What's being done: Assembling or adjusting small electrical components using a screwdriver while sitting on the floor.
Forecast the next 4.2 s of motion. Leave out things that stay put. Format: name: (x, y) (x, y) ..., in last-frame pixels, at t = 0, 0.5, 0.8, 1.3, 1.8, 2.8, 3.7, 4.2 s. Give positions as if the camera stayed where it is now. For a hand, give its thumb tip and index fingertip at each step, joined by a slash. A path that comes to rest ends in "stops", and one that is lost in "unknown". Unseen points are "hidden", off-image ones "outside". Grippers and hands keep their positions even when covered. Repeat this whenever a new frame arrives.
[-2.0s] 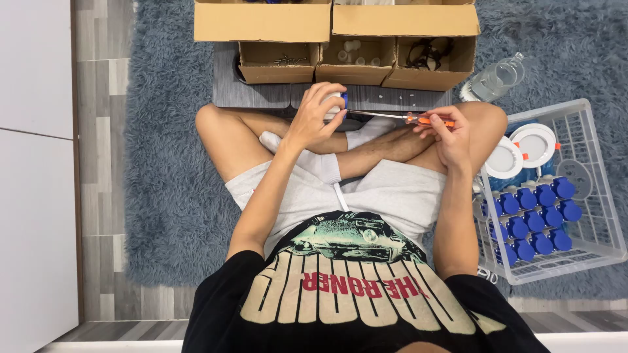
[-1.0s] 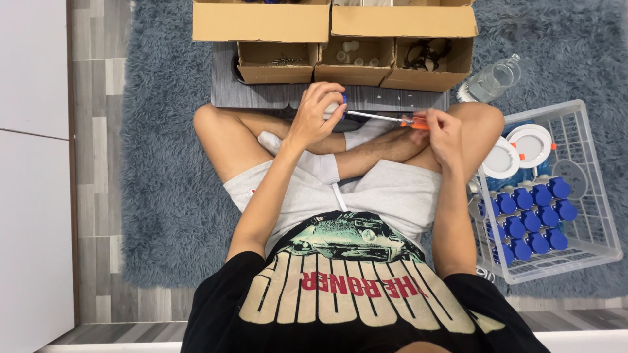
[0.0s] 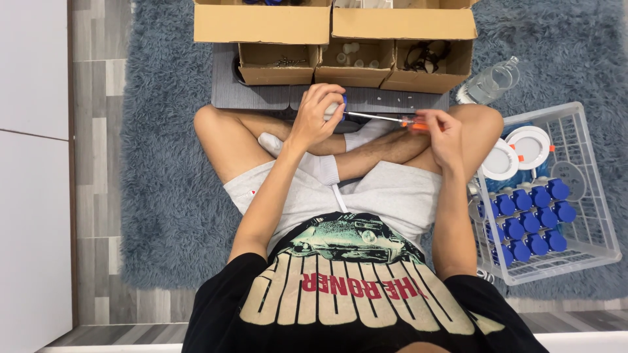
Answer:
right hand: (426, 111)/(418, 111) (427, 112)/(419, 111) (422, 119)/(429, 108) (419, 124)/(427, 110) (417, 124)/(426, 109) (422, 116)/(418, 112) (426, 115)/(426, 107) (431, 118)/(434, 111)

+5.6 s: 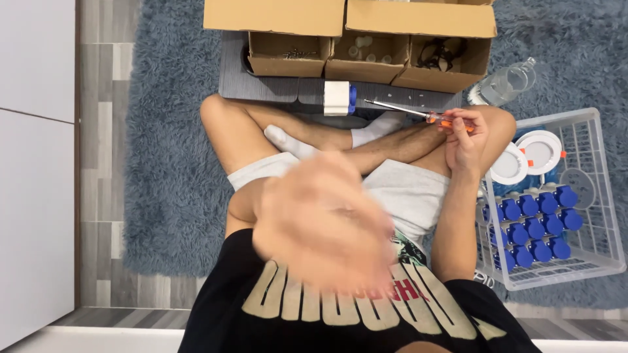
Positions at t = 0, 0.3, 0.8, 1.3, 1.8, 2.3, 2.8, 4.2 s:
left hand: (362, 201)/(361, 203) (391, 260)/(397, 263) (357, 329)/(376, 330) outside outside outside outside (346, 105)/(342, 79)

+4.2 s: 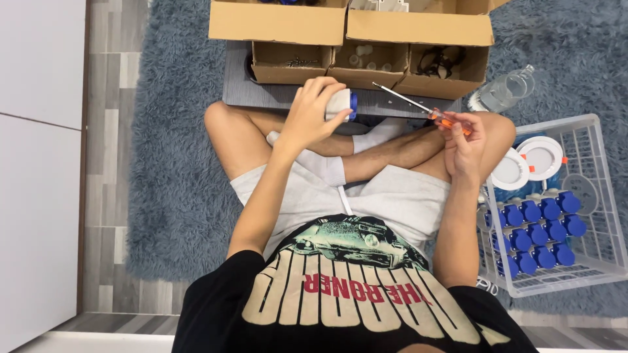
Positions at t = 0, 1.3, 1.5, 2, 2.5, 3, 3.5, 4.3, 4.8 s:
orange-handled screwdriver: (428, 110) (414, 122) (414, 122) (417, 119) (413, 119) (413, 120) (412, 120) (413, 121) (419, 121)
left hand: (348, 112)/(344, 87) (354, 116)/(352, 111) stops
right hand: (458, 122)/(459, 115) (449, 121)/(450, 118) (448, 120)/(449, 117) (446, 115)/(445, 117) (443, 112)/(438, 114) (439, 116)/(437, 114) (434, 121)/(435, 114) (438, 115)/(433, 116) (446, 117)/(446, 120)

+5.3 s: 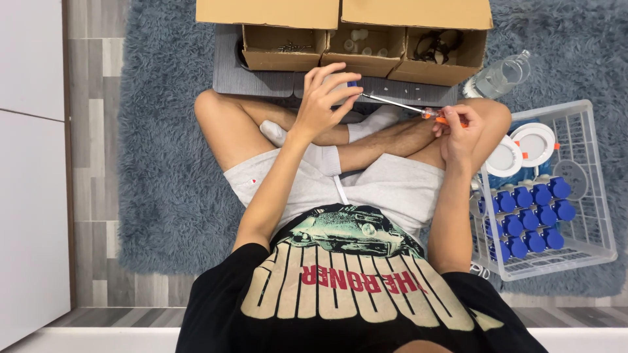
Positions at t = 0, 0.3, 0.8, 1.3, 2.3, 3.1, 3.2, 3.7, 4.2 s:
orange-handled screwdriver: (420, 112) (425, 109) (427, 107) (425, 102) (409, 111) stops
left hand: (357, 97)/(361, 93) (354, 83)/(353, 81) (332, 73)/(329, 73) (351, 101)/(349, 70) (349, 101)/(349, 95) (347, 101)/(352, 98) (347, 102)/(352, 98) stops
right hand: (449, 110)/(449, 112) (453, 108)/(453, 111) (453, 109)/(450, 107) (453, 108)/(449, 100) (440, 109)/(438, 105) (439, 103)/(424, 109) (432, 107)/(425, 107) stops

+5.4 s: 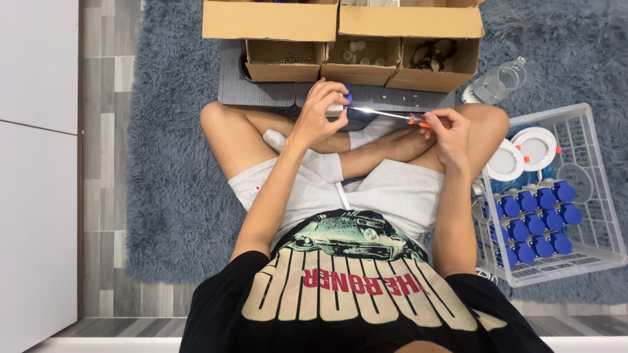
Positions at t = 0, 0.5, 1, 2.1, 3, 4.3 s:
orange-handled screwdriver: (408, 118) (409, 117) (416, 128) (382, 163) (376, 168) (371, 177)
left hand: (347, 111)/(347, 104) (351, 108)/(346, 105) (356, 109)/(351, 105) (350, 109)/(350, 106) (343, 93)/(341, 90) (339, 112)/(352, 95)
right hand: (427, 114)/(428, 113) (427, 118)/(430, 112) (436, 128)/(439, 125) (392, 165)/(392, 157) (390, 169)/(387, 161) (385, 171)/(383, 166)

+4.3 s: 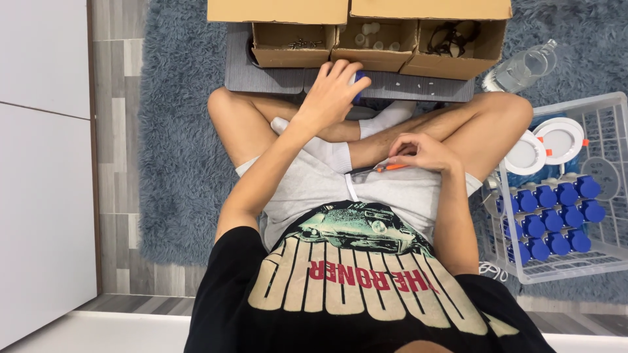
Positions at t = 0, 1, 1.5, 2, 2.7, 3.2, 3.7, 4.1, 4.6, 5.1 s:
blue socket cap with black insert: (359, 83) (350, 80) (359, 127) (363, 154) (330, 143) (319, 139) (310, 144) (313, 150) stops
left hand: (348, 100)/(363, 82) (351, 96)/(357, 71) (373, 143)/(364, 121) (371, 169)/(362, 148) (339, 157)/(323, 136) (313, 139)/(318, 125) (294, 134)/(315, 130) (319, 140)/(323, 139) (322, 140)/(321, 141) (326, 143)/(323, 147)
right hand: (394, 163)/(393, 158) (393, 158)/(390, 155) (397, 138)/(397, 125) (374, 142)/(370, 137) (496, 51)/(492, 42) (395, 173)/(396, 164) (393, 190)/(395, 183) (387, 186)/(386, 177) (386, 184)/(386, 174) (385, 190)/(384, 183)

